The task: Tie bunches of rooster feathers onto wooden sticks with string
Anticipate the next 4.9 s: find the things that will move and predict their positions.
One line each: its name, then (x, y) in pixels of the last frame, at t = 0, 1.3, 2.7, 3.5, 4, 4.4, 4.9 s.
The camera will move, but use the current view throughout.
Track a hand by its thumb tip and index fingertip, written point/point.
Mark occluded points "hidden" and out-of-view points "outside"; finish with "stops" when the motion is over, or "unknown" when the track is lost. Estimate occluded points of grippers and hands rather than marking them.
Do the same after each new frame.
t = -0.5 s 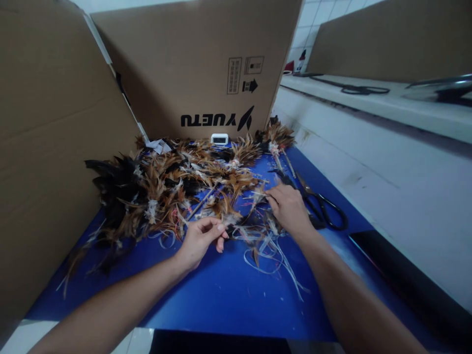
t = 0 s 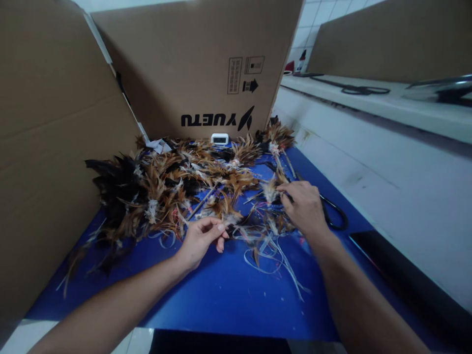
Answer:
long tan rooster feather: (274, 186) (284, 188) stops
right hand: (283, 193)/(277, 192) (262, 207)/(255, 204) (254, 219)/(252, 219) (261, 216)/(261, 222) (271, 205)/(268, 207) (274, 206)/(267, 202) (261, 235)/(251, 233)

